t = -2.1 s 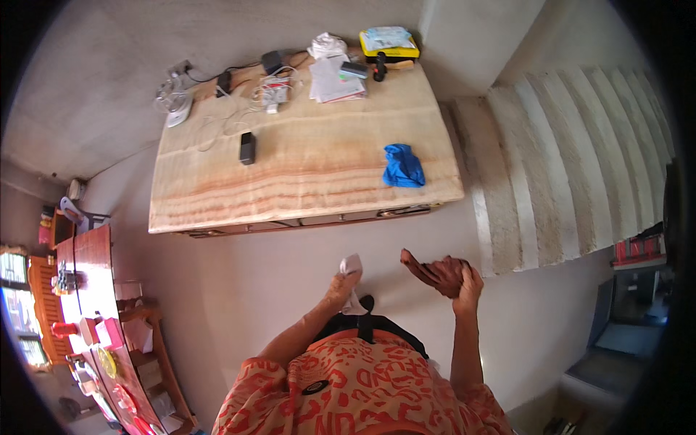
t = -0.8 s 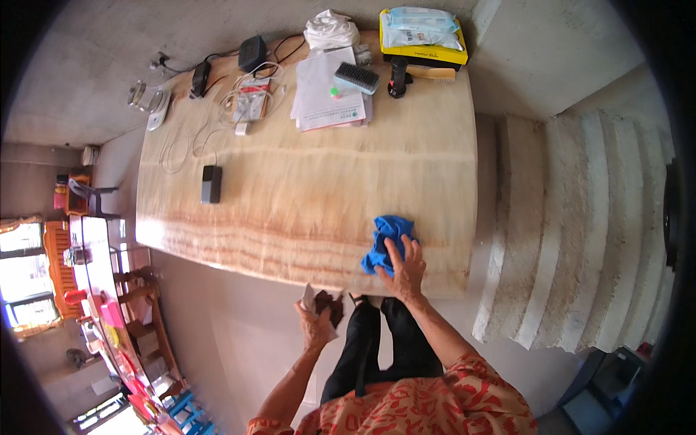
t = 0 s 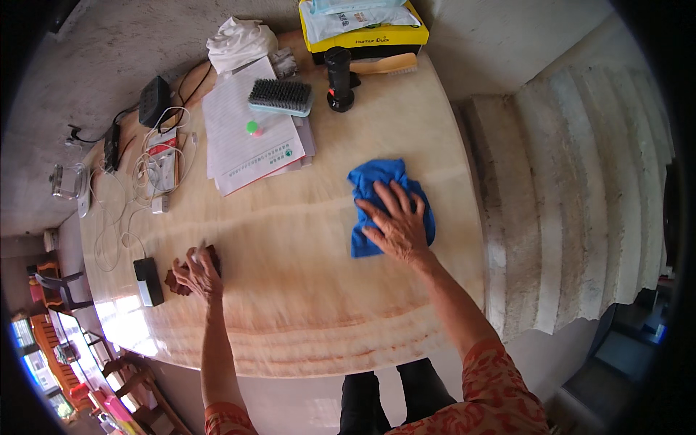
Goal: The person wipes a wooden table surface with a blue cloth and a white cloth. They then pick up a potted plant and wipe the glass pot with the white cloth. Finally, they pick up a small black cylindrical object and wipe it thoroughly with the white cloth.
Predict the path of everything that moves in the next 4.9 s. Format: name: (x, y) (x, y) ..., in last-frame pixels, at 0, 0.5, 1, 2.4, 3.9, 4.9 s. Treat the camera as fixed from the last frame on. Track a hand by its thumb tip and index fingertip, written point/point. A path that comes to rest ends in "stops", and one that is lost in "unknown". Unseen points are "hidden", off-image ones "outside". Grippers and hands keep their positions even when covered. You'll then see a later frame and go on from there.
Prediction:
blue cloth: (389, 207) (375, 173) (395, 288) (352, 207) (272, 247) (275, 296)
white cloth: hidden hidden hidden (184, 249) (231, 301) (239, 341)
brown cloth: (191, 273) (187, 241) (185, 244) stops
left hand: (205, 253)/(191, 249) (186, 233)/(182, 223) (194, 233)/(177, 215) (370, 271)/(340, 258) (252, 326)/(247, 321) (267, 343)/(257, 350)
right hand: (367, 230)/(363, 204) (356, 191)/(352, 164) (386, 314)/(375, 293) (359, 243)/(334, 225) (288, 274)/(262, 258) (306, 315)/(274, 309)

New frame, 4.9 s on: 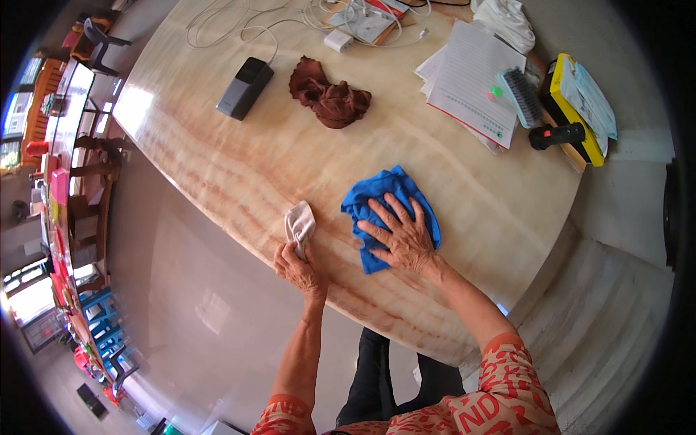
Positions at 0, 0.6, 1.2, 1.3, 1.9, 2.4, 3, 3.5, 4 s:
blue cloth: (389, 217) (323, 165) (446, 211) (449, 218) (464, 323) (422, 216) (414, 222) stops
white cloth: (299, 225) (299, 226) (302, 228) (303, 231) (373, 313) (382, 296) (499, 289) (603, 285) (641, 264)
left hand: (307, 243)/(293, 242) (313, 244)/(295, 244) (303, 240)/(286, 240) (304, 242)/(288, 241) (361, 314)/(348, 315) (358, 296)/(363, 296) (466, 288)/(464, 291) (590, 281)/(584, 275) (621, 284)/(626, 269)
right hand: (377, 249)/(364, 223) (312, 199)/(298, 171) (415, 226)/(420, 197) (417, 233)/(422, 205) (445, 340)/(443, 326) (388, 237)/(391, 206) (493, 268)/(485, 274) (589, 257)/(581, 244) (621, 247)/(613, 246)

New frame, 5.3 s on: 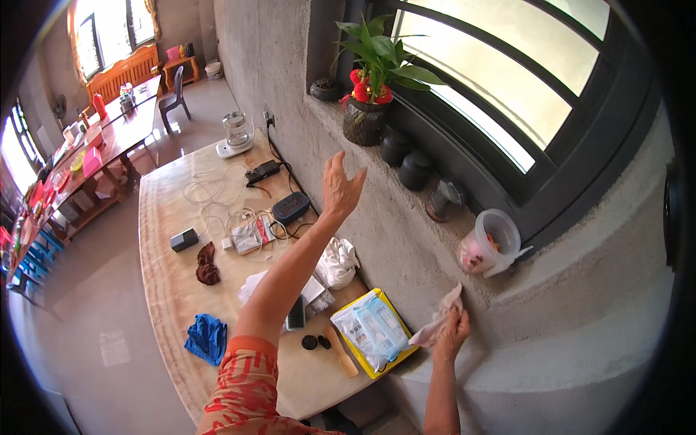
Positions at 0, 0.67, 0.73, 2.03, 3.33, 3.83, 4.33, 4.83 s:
white cloth: (438, 321) (444, 321) (443, 320) (303, 386) (253, 423) (263, 411) (245, 399) (292, 408)
leafy plant in glass pot: (368, 109) (368, 110) (368, 110) (239, 368) (204, 390) (210, 396) (210, 394) (231, 409)
left hand: (363, 171)/(341, 153) (380, 131)/(344, 102) (378, 131)/(343, 103) (271, 382)/(245, 332) (242, 406)/(220, 354) (250, 412)/(223, 355) (245, 407)/(223, 354) (254, 418)/(236, 356)
right hand: (456, 309)/(449, 306) (458, 315)/(455, 315) (458, 315)/(455, 315) (276, 325)/(266, 312) (244, 391)/(241, 363) (249, 367)/(239, 341) (253, 408)/(254, 383) (297, 385)/(287, 365)

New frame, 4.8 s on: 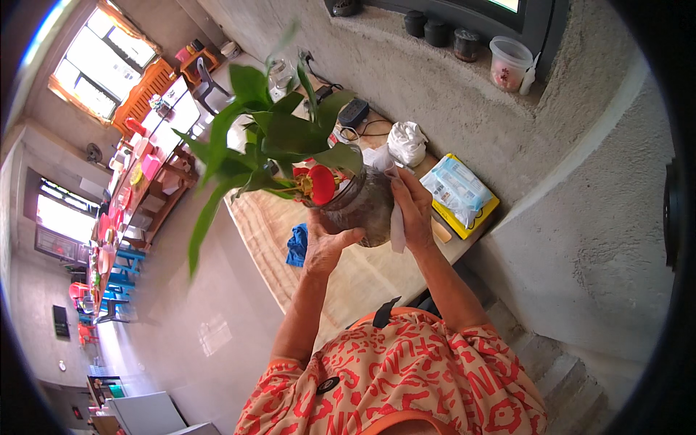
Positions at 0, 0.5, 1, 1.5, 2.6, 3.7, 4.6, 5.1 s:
white cloth: (396, 217) (340, 209) (365, 222) (345, 227) (439, 270) (467, 362) (424, 355) (411, 327)
leafy plant in glass pot: (343, 192) (320, 211) (333, 204) (309, 218) (414, 220) (475, 304) (411, 316) (383, 291)
left hand: (363, 232)/(338, 185) (323, 227)/(328, 202) (332, 222)/(343, 197) (312, 234)/(314, 208) (395, 232)/(417, 204) (463, 316)/(477, 285) (395, 329)/(414, 277) (373, 306)/(390, 260)
right hand: (395, 183)/(383, 172) (358, 219)/(353, 193) (362, 210)/(358, 186) (337, 201)/(329, 188) (438, 245)/(459, 203) (473, 360)/(480, 358) (430, 347)/(446, 341) (417, 314)/(432, 296)

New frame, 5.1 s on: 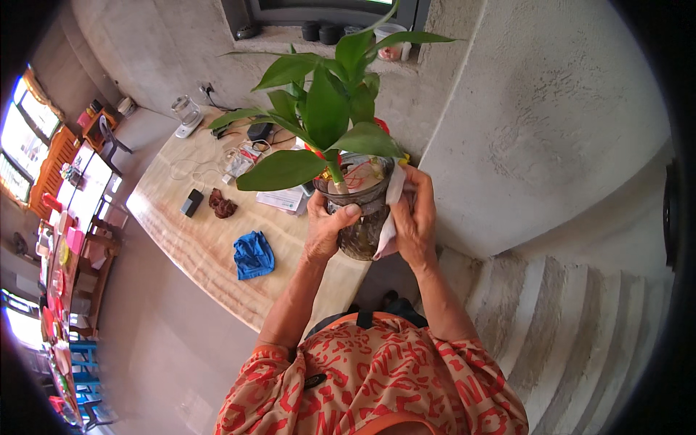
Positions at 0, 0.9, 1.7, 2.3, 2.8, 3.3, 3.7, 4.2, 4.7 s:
white cloth: (393, 207) (412, 208) (426, 213) (391, 208) (404, 207) (393, 212) (400, 209) (384, 230) (399, 203)
leafy plant in glass pot: (356, 192) (361, 173) (379, 175) (349, 180) (357, 208) (346, 191) (350, 198) (336, 189) (332, 186)
left hand: (354, 208)/(349, 178) (350, 186)/(351, 151) (363, 203)/(361, 154) (361, 214)/(350, 177) (344, 246)/(340, 197) (351, 231)/(343, 179) (344, 235)/(329, 185) (334, 221)/(313, 180) (336, 214)/(326, 180)
right hand: (392, 190)/(395, 173) (415, 178)/(403, 153) (431, 186)/(418, 164) (395, 221)/(405, 196) (392, 182)/(375, 167) (391, 217)/(402, 180) (405, 212)/(404, 187) (390, 214)/(379, 202) (393, 225)/(407, 183)

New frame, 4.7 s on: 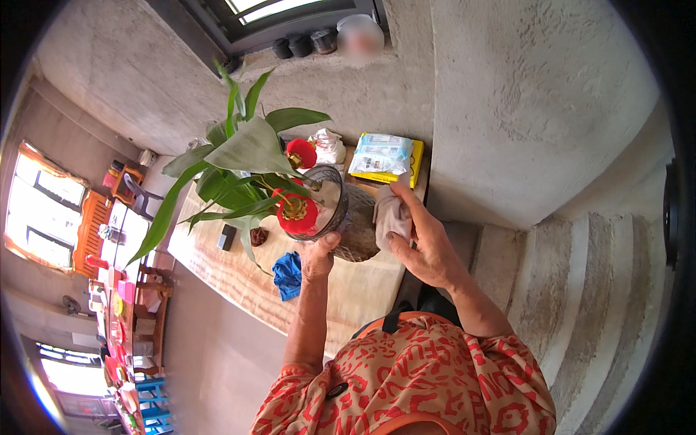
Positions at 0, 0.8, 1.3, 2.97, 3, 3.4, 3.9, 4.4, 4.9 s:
white cloth: (391, 214) (379, 204) (397, 204) (392, 198) (390, 201) (389, 214) (382, 202) (376, 194) (373, 239)
leafy plant in glass pot: (326, 209) (335, 212) (331, 209) (351, 215) (349, 216) (345, 216) (357, 228) (337, 213) (317, 204)
left hand: (332, 238)/(323, 202) (345, 244)/(328, 202) (336, 240)/(328, 202) (371, 234)/(339, 199) (370, 232)/(338, 199) (357, 237)/(333, 200) (354, 264)/(329, 208) (331, 235)/(314, 198) (311, 218)/(295, 195)
right hand: (390, 238)/(394, 191) (370, 205)/(369, 180) (393, 197)/(382, 190) (384, 204)/(379, 175) (381, 211)/(380, 178) (389, 217)/(384, 185) (374, 196)/(357, 189) (377, 192)/(363, 186) (375, 226)/(365, 220)

